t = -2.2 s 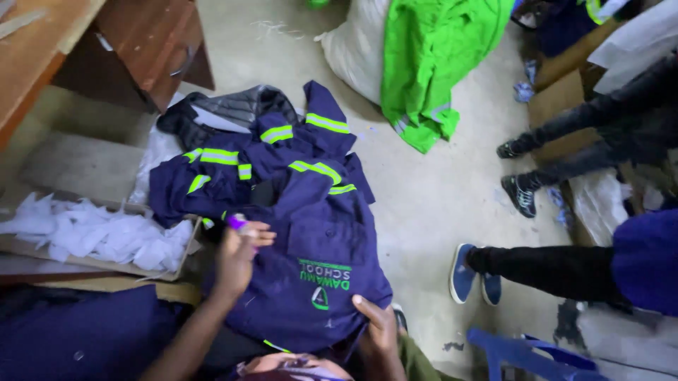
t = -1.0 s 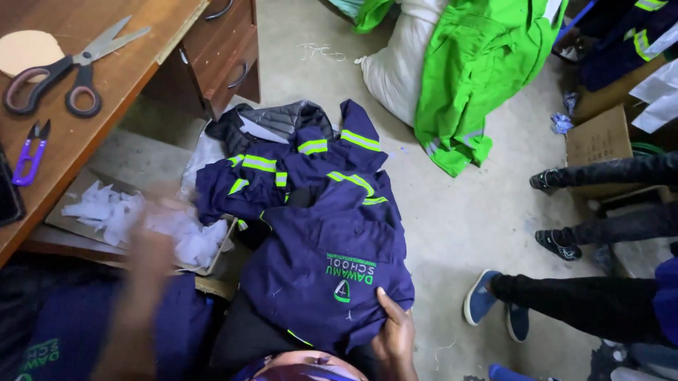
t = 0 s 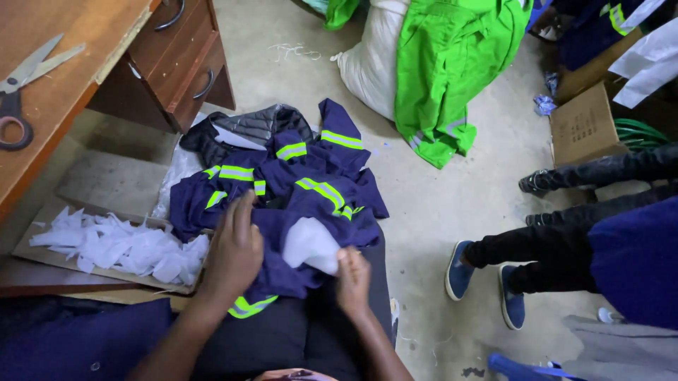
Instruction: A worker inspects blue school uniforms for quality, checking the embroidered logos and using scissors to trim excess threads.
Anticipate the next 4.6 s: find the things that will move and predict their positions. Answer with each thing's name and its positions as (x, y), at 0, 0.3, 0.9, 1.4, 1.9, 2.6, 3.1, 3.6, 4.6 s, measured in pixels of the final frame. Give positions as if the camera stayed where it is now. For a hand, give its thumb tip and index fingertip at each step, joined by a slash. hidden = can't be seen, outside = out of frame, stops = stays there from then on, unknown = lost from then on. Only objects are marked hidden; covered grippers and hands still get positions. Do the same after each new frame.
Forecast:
navy school uniform jacket with reflective stripes: (302, 238) (302, 236) (305, 244) (302, 248) (301, 242) (295, 261) (282, 258) (288, 263) (296, 267)
large black-handled scissors: (13, 87) (13, 87) (13, 87) (13, 87) (13, 87) (13, 87) (13, 87) (13, 87) (181, 267)
white embroidery backing sheet: (311, 246) (338, 240) (327, 268) (337, 293) (322, 289) (344, 310) (319, 273) (319, 291) (320, 294)
left hand: (254, 233)/(267, 211) (311, 289)/(319, 283) (305, 255)/(297, 257) (312, 260)/(303, 263) (284, 266)/(282, 268) (319, 335)/(326, 327) (290, 311)/(305, 301) (184, 244)/(202, 234) (179, 288)/(180, 279)
right hand: (340, 250)/(344, 269) (378, 244)/(374, 262) (364, 267)/(356, 268) (365, 262)/(380, 261) (350, 269)/(363, 261) (343, 287)/(328, 313) (308, 244)/(315, 264) (294, 291)/(292, 297) (301, 286)/(305, 304)

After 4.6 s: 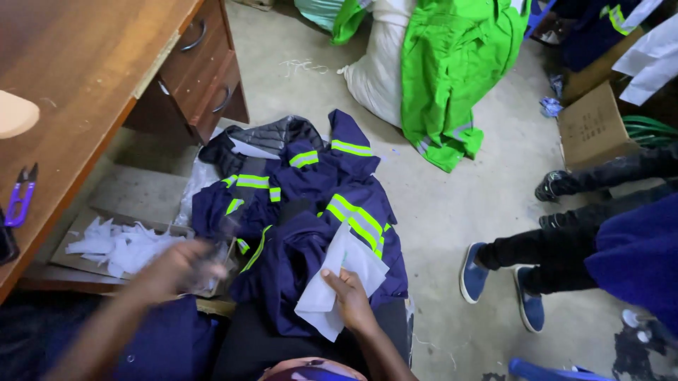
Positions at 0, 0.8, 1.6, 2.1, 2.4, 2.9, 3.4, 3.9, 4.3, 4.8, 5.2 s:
navy school uniform jacket with reflective stripes: (318, 254) (316, 257) (314, 252) (315, 251) (320, 247) (327, 245) (322, 241) (320, 243) (320, 243) (323, 243) (320, 232)
large black-handled scissors: (212, 259) (245, 359) (272, 326) (285, 316) (275, 307) (266, 292) (274, 303) (287, 302) (298, 308) (301, 318) (311, 289)
white embroidery backing sheet: (341, 278) (341, 279) (341, 284) (333, 294) (334, 294) (334, 304) (345, 280) (339, 288) (337, 301) (362, 294) (359, 263)
left hand: (214, 274)/(214, 266) outside (239, 366)/(232, 367) (261, 351)/(256, 351) (251, 330)/(245, 333) (222, 288)/(226, 285) (239, 329)/(235, 328) (255, 326)/(250, 325) (273, 330)/(264, 331) (275, 339)/(271, 338) (334, 310)/(326, 293)
right hand: (323, 271)/(328, 288) (326, 270)/(325, 290) (310, 291)/(324, 314) (303, 312)/(328, 330) (321, 299)/(310, 302) (350, 289)/(364, 307) (340, 284)/(347, 291) (324, 293)/(323, 289) (326, 311)/(333, 316) (376, 291)/(377, 295) (390, 275)/(389, 263)

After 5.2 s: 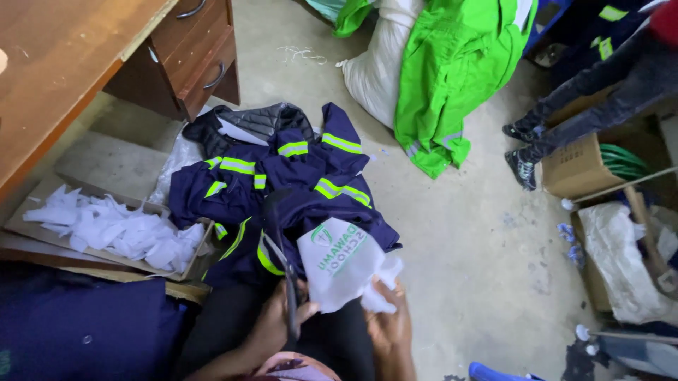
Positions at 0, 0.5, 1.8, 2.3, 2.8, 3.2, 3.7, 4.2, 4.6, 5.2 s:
navy school uniform jacket with reflective stripes: (307, 228) (315, 220) (321, 219) (330, 221) (326, 218) (328, 218) (330, 220) (326, 217) (328, 218) (330, 210)
large black-handled scissors: (290, 284) (304, 221) (308, 233) (304, 246) (293, 307) (311, 295) (309, 298) (307, 296) (304, 277) (271, 236)
white embroidery backing sheet: (343, 262) (331, 266) (348, 271) (359, 262) (360, 254) (359, 263) (356, 268) (343, 275) (328, 278) (335, 261)
left hand: (313, 307)/(306, 290) (307, 249)/(298, 244) (314, 257)/(320, 242) (304, 277)/(299, 276) (264, 350)/(255, 351) (295, 334)/(296, 341) (292, 337)/(283, 355) (292, 333)/(298, 340) (289, 316)/(284, 316) (233, 254)/(240, 240)
right hand: (374, 277)/(374, 265) (379, 339)/(373, 327) (359, 278)/(352, 274) (357, 271)/(350, 265) (359, 261)/(350, 250) (352, 274)/(344, 267) (347, 283)/(345, 297) (328, 295)/(330, 302) (323, 297)/(320, 289) (344, 278)/(342, 274)

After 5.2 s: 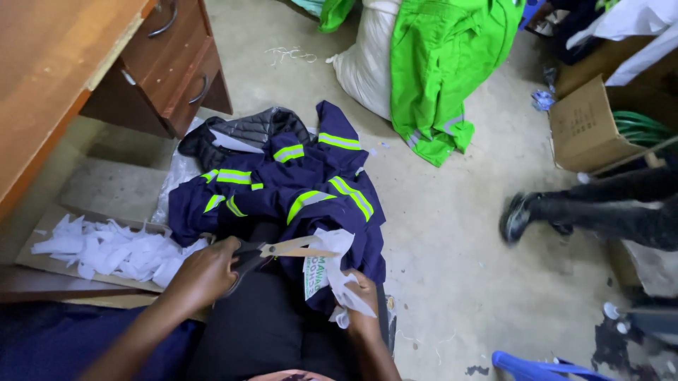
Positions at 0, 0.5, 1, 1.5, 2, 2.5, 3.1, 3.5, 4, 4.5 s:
navy school uniform jacket with reflective stripes: (323, 217) (327, 218) (317, 208) (322, 215) (323, 221) (327, 233) (327, 236) (329, 236) (327, 236) (324, 235)
large black-handled scissors: (265, 251) (235, 223) (345, 233) (328, 270) (344, 299) (284, 283) (242, 321) (239, 325) (264, 317) (274, 310)
white embroidery backing sheet: (334, 270) (342, 274) (343, 270) (338, 269) (340, 303) (332, 304) (343, 314) (343, 314) (337, 316) (311, 318)
left hand: (227, 274)/(232, 259) (249, 256)/(247, 247) (315, 238)/(319, 233) (296, 265)/(298, 268) (311, 286)/(323, 280) (272, 314)/(267, 309) (206, 351)/(204, 341) (198, 354)/(190, 346) (232, 347)/(230, 334) (238, 326)/(236, 325)
right hand: (344, 287)/(342, 283) (353, 278)/(369, 291) (343, 260)/(345, 254) (350, 242)/(347, 243) (335, 248)/(329, 254) (323, 291)/(331, 290) (333, 302)/(339, 300) (334, 300)/(337, 293) (327, 304)/(332, 298) (301, 310)/(304, 310)

